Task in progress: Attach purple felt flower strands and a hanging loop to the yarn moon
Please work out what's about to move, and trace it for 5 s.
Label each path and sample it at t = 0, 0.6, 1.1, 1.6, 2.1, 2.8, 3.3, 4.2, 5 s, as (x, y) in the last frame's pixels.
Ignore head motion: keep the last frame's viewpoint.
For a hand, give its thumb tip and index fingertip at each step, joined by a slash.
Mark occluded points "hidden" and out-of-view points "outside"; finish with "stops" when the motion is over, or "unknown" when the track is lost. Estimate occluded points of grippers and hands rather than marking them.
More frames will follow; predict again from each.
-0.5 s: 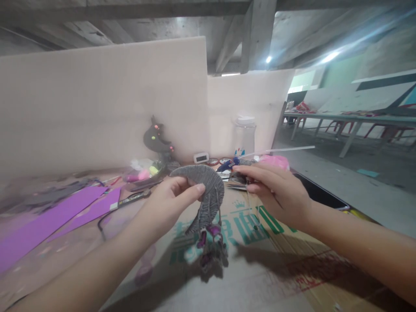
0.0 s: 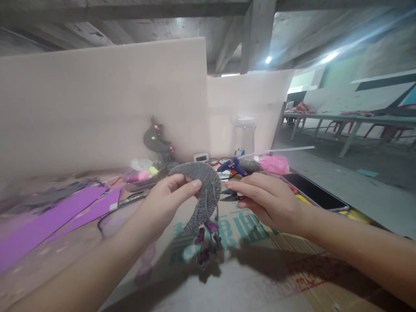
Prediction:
gray yarn moon with purple flower strands: (209, 185) (210, 188) (204, 183) (214, 200) (213, 201) (211, 201) (217, 193) (214, 198) (210, 202)
pink thread snips: (232, 192) (231, 196) (236, 176) (234, 195) (238, 201) (236, 204) (241, 196) (238, 199) (235, 205)
left hand: (201, 181)/(199, 191) (202, 184)/(201, 195) (198, 179)/(196, 188) (211, 197)/(209, 204) (209, 199)/(207, 204) (218, 212)/(212, 211) (203, 193)/(207, 198) (207, 197)/(210, 206) (220, 214)/(214, 209)
right hand: (241, 199)/(228, 188) (241, 200)/(226, 191) (237, 180)/(234, 174) (224, 195)/(225, 204) (221, 201)/(221, 207) (221, 204)/(223, 212) (225, 195)/(227, 202) (223, 199)/(224, 205) (221, 205)/(222, 211)

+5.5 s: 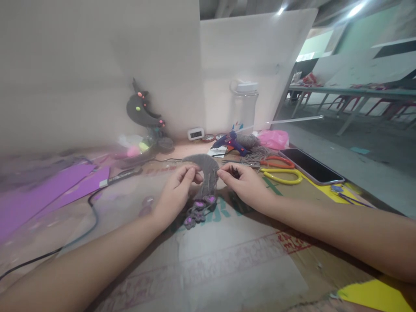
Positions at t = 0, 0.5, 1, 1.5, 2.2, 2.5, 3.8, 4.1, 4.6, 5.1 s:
gray yarn moon with purple flower strands: (209, 172) (206, 173) (203, 176) (202, 174) (202, 174) (204, 174) (203, 185) (205, 186) (202, 197) (203, 186)
pink thread snips: (234, 172) (232, 176) (230, 180) (230, 172) (232, 176) (231, 171) (230, 186) (228, 182) (220, 183) (227, 172)
left hand: (197, 169)/(201, 175) (210, 181)/(204, 187) (211, 182)/(204, 189) (202, 172)/(192, 184) (202, 172)/(193, 183) (205, 175)/(198, 185) (198, 172)/(198, 182) (202, 176)/(205, 176) (210, 183)/(210, 182) (187, 158)/(182, 166)
right hand: (218, 172)/(220, 178) (217, 175)/(218, 182) (214, 180)/(216, 187) (221, 173)/(216, 168) (222, 164)/(218, 176) (223, 156)/(217, 168) (231, 190)/(232, 182) (232, 180)/(232, 183) (221, 183)/(218, 187) (231, 171)/(225, 172)

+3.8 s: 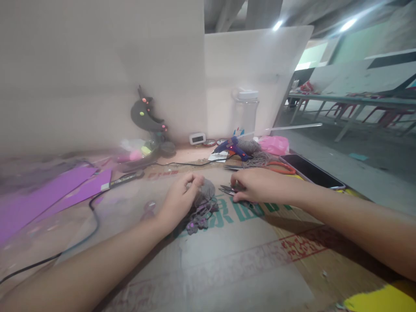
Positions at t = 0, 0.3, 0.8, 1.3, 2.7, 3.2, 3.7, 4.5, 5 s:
gray yarn moon with purple flower strands: (205, 190) (207, 191) (205, 202) (206, 191) (223, 192) (207, 205) (206, 210) stops
pink thread snips: (232, 191) (230, 186) (222, 188) (229, 177) hidden (221, 180) stops
left hand: (201, 176)/(201, 187) (205, 181)/(207, 181) (213, 188)/(212, 187) (190, 163)/(185, 170) unknown
right hand: (233, 195)/(234, 187) (234, 185)/(234, 188) (223, 188)/(221, 192) (233, 176)/(227, 177) (248, 174)/(241, 193) (254, 167)/(251, 169) (254, 171)/(238, 169) (224, 182)/(218, 181) (219, 190)/(217, 198)

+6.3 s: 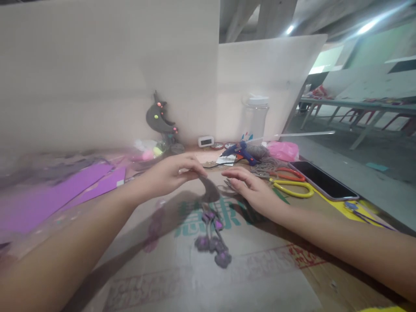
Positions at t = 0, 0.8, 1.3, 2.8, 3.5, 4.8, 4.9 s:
gray yarn moon with purple flower strands: (211, 190) (179, 137) (188, 151) (177, 185) (172, 175) (231, 226) (226, 214)
short gray yarn piece: hidden hidden hidden (193, 162) (205, 162) hidden hidden
left hand: (201, 175)/(206, 178) (185, 143)/(187, 143) (193, 148)/(194, 149) (182, 147)/(174, 157) (183, 143)/(177, 152) (190, 159)/(188, 162) (204, 168)/(203, 168)
right hand: (230, 179)/(222, 177) (188, 147)/(190, 152) (212, 126)/(207, 129) (194, 173)/(197, 177) (210, 143)/(202, 149) (230, 161)/(226, 169) (237, 166)/(234, 171)

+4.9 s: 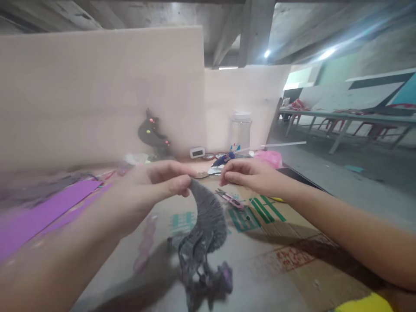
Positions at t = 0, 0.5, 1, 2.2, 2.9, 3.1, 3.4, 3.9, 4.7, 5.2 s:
gray yarn moon with purple flower strands: (209, 221) (203, 224) (202, 246) stops
pink thread snips: (231, 199) (231, 199) (231, 199) (231, 199) (231, 199) (231, 199) (231, 199) (213, 204) (218, 213) (225, 189)
left hand: (192, 181)/(192, 181) (195, 201)/(194, 204) (210, 203)/(210, 194) (207, 195)/(206, 203) (215, 205)/(217, 207) (215, 205)/(214, 211) (208, 197)/(207, 206) (205, 193)/(205, 200) (204, 191)/(203, 198) (207, 194)/(206, 200)
right hand: (223, 177)/(222, 181) (224, 194)/(220, 190) (220, 193)/(221, 197) (219, 205)/(210, 195) (218, 203)/(215, 204) (216, 205)/(215, 206) (222, 200)/(227, 202) (221, 212)/(216, 203) (236, 215)/(227, 216) (218, 195)/(215, 187)

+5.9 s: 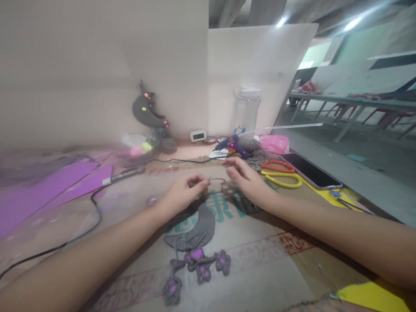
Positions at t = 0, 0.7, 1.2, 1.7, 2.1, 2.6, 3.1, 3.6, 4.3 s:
pink thread snips: (231, 163) (217, 182) (219, 178) (218, 180) (219, 180) (230, 168) (229, 193) (224, 172) (225, 174)
short gray yarn piece: (219, 179) (210, 179) (215, 182) (214, 183) (213, 184) (214, 179) (204, 179) (211, 179) (215, 184)
left hand: (211, 181)/(208, 189) (205, 176)/(205, 182) (210, 179)/(209, 186) (211, 180)/(208, 187) (211, 181)/(208, 189) (208, 180)/(207, 187) (195, 166)/(196, 173) (198, 170)/(198, 177) (204, 178)/(204, 185)
right hand: (227, 169)/(223, 168) (219, 178)/(212, 191) (220, 176)/(212, 188) (218, 178)/(215, 192) (218, 178)/(218, 191) (228, 163)/(223, 172) (221, 183)/(222, 201) (227, 175)/(220, 173) (230, 177)/(224, 171)

